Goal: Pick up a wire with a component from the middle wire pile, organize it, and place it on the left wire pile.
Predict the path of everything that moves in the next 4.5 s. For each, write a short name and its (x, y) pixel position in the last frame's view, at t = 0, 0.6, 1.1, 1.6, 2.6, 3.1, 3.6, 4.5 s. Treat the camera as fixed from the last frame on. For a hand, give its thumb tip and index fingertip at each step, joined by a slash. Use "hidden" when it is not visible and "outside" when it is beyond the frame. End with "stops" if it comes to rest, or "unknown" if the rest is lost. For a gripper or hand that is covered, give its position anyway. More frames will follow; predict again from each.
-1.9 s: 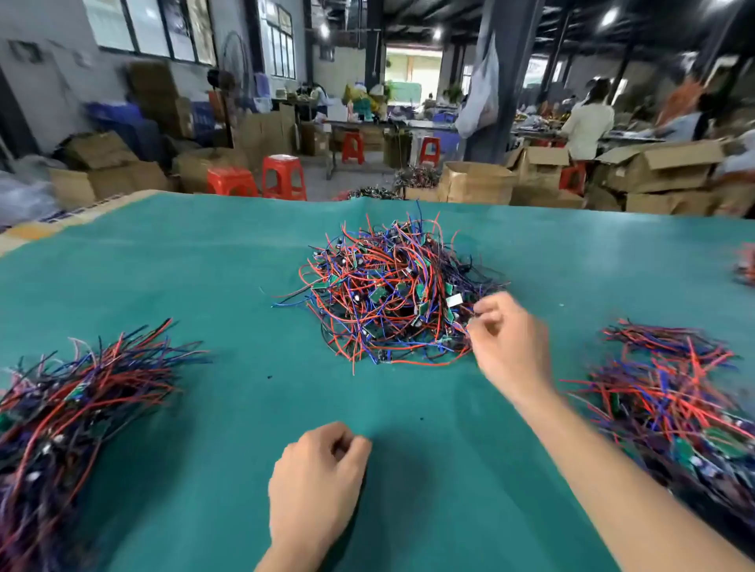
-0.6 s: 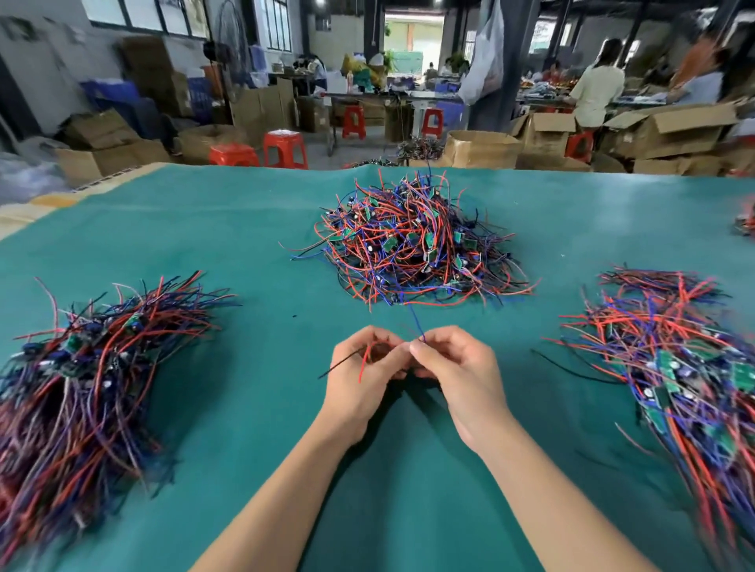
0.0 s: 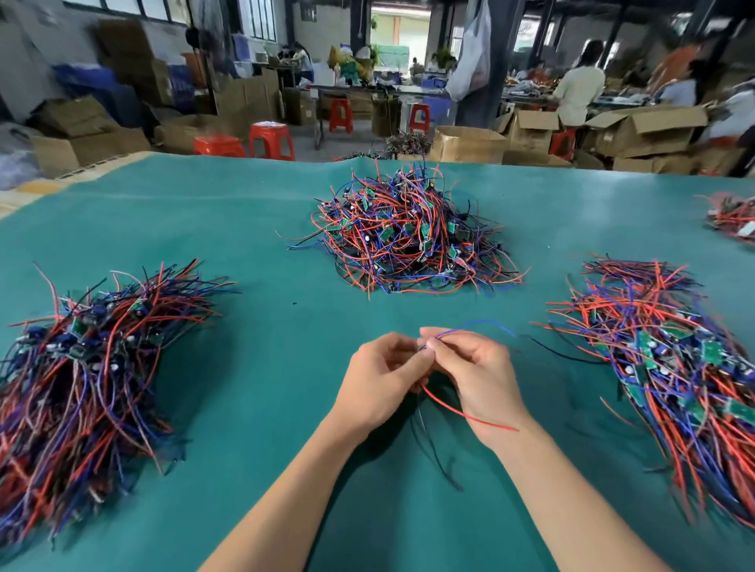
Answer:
small circuit board with red, black and blue wires: (422, 351) (429, 356) (428, 369) (418, 344) (427, 240) (186, 364) stops
small circuit board with red, black and blue wires: hidden hidden hidden hidden hidden hidden (457, 252) (390, 333)
left hand: (428, 350)/(426, 357) (425, 365)/(435, 368) (426, 379)/(426, 387) (415, 353)/(421, 365) (432, 371)/(439, 389) (432, 365)/(434, 384) (428, 368)/(435, 379) (385, 324)/(403, 328)
right hand: (427, 345)/(422, 345) (446, 332)/(436, 330) (432, 338)/(431, 340) (510, 298)/(489, 311) (417, 247)/(416, 255) (391, 229)/(382, 235) (460, 255)/(461, 253) (400, 380)/(400, 377)

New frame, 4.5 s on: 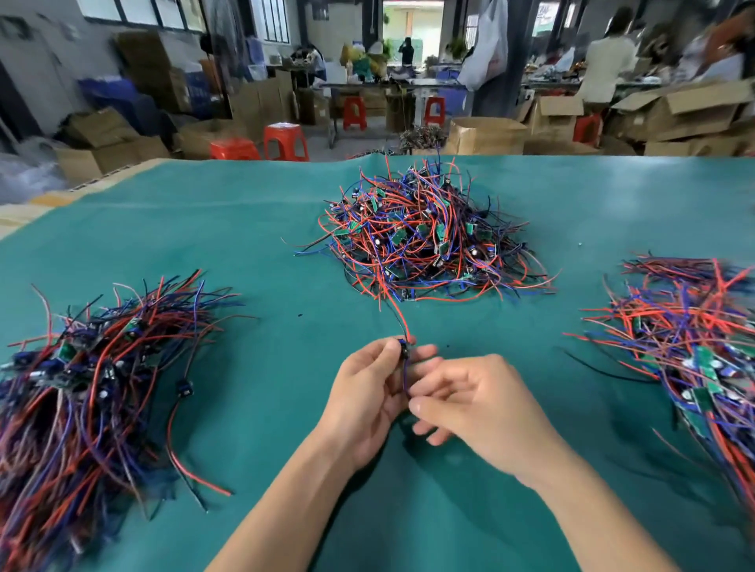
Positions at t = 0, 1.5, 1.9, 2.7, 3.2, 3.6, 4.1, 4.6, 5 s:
small circuit board with red, black and blue wires: (403, 349) (435, 341) (486, 328) (203, 273) (208, 326) stops
small circuit board with red, black and blue wires: hidden hidden hidden hidden (389, 269) (401, 259) (503, 326) (512, 334) (535, 323)
left hand: (396, 342)/(417, 345) (437, 368)/(439, 385) (461, 383)/(478, 400) unknown
right hand: (414, 408)/(413, 406) (429, 356)/(428, 344) (474, 337)/(477, 335) (159, 278)/(218, 302) (401, 279)/(386, 261) (405, 268)/(403, 256) (511, 326)/(506, 329) (511, 322)/(516, 337) (528, 313)/(517, 333)

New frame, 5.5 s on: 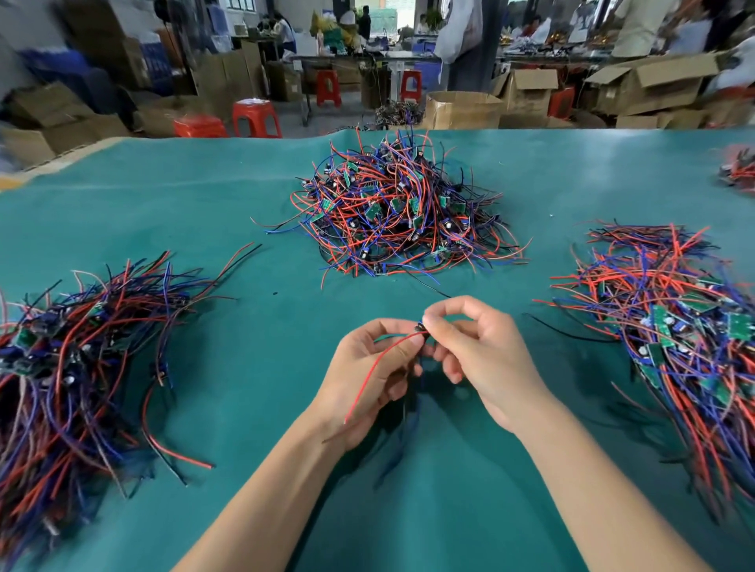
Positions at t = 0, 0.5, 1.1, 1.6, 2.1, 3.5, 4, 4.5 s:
small circuit board with red, black and blue wires: (421, 330) (418, 326) (414, 336) (434, 332) (441, 341) (360, 211) hidden hidden
left hand: (420, 341)/(421, 335) (417, 328)/(401, 352) (417, 324)/(418, 357) (430, 337)/(443, 364) (438, 343)/(442, 370) (439, 386)/(454, 389) (427, 375)/(444, 378) (426, 371)/(444, 373)
right hand: (423, 320)/(423, 323) (410, 355)/(410, 309) (419, 338)/(408, 315) (460, 304)/(460, 304) (571, 290)/(569, 288) (355, 220)/(368, 212) (410, 240)/(400, 237) (445, 249)/(444, 244)

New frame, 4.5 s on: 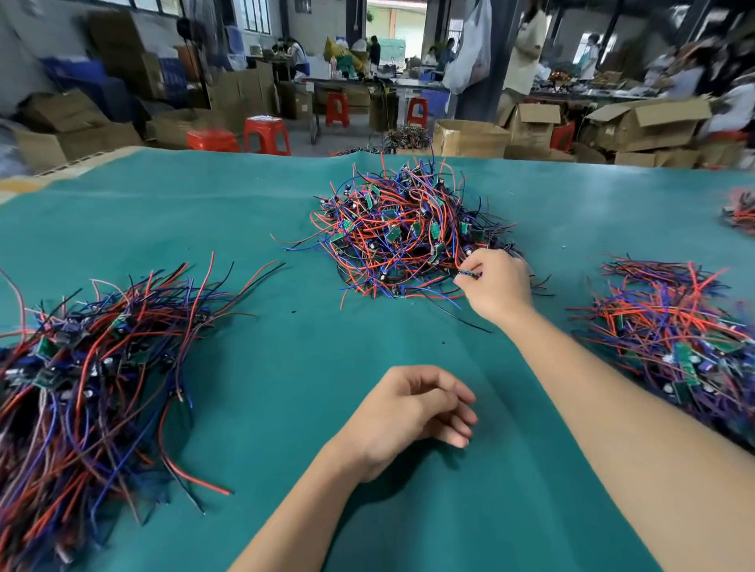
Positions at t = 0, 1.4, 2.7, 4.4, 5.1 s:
small circuit board with red, black and blue wires: (470, 274) (468, 365) (477, 346) (435, 365) (169, 225)
left hand: (450, 400)/(470, 403) (441, 398)/(464, 376) (461, 385)/(472, 407) (443, 342)/(461, 388) unknown
right hand: (464, 275)/(463, 270) (469, 349)/(475, 345) (494, 342)/(483, 333) (497, 331)/(502, 329) (136, 250)/(144, 209)

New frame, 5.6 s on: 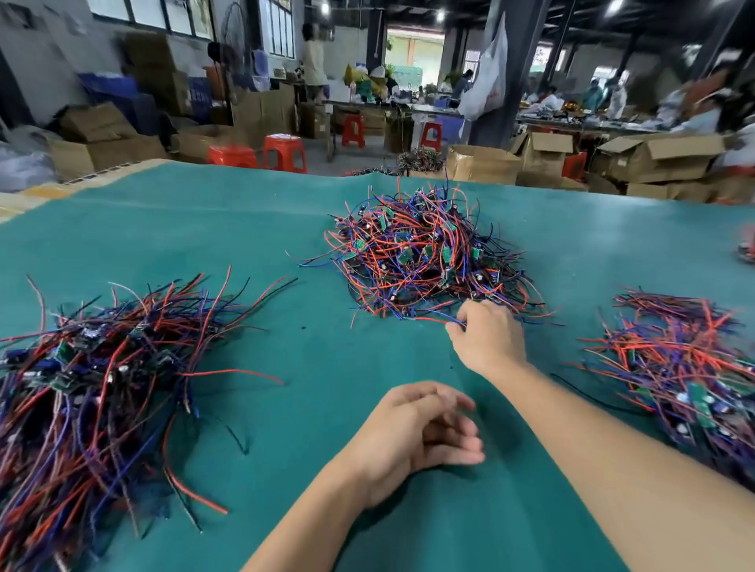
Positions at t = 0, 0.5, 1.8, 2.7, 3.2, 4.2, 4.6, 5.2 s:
small circuit board with red, black and blue wires: hidden hidden (423, 340) (402, 390) (398, 393) (440, 383) (448, 384) (457, 418)
small circuit board with red, black and blue wires: hidden hidden hidden (434, 370) (496, 367) hidden hidden hidden
loose black wire: hidden hidden (447, 334) (476, 385) (503, 430) stops
left hand: (453, 404)/(471, 410) (433, 374)/(453, 378) (406, 365)/(407, 359) (424, 406)/(433, 360) (423, 409)/(417, 345) (443, 384)/(449, 391) (453, 387)/(446, 406) (471, 428)/(453, 432)
right hand: (455, 325)/(462, 323) (452, 352)/(449, 361) (431, 341)/(435, 348) (433, 382)/(427, 358) (476, 354)/(480, 343) (437, 369)/(433, 371) (438, 365)/(432, 370) (521, 342)/(515, 350)

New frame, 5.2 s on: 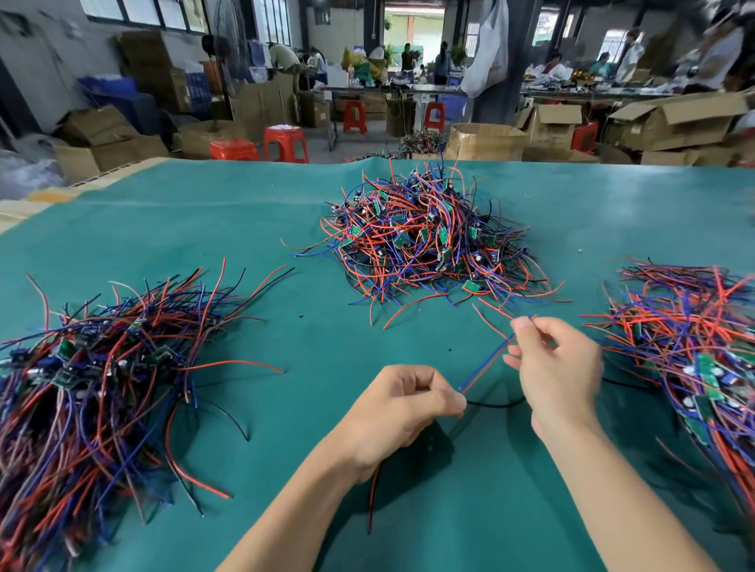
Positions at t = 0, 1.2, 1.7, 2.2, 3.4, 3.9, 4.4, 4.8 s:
small circuit board with red, black and blue wires: (455, 399) (478, 327) (467, 216) (161, 382) stops
small circuit board with red, black and blue wires: hidden hidden hidden hidden (418, 359) (435, 386) (463, 396) (437, 366)
left hand: (465, 408)/(448, 413) (454, 390)/(469, 414) (472, 435)/(490, 453) (444, 403)/(458, 413) (411, 347)/(426, 351) (436, 355)/(434, 353) (469, 403)/(467, 406) (445, 387)/(447, 375)
right hand: (520, 320)/(514, 329) (472, 321)/(472, 328) (463, 209)/(464, 221) (375, 302)/(378, 294) (442, 382)/(429, 380) (432, 375)/(431, 383) (514, 328)/(519, 339) (571, 334)/(560, 342)

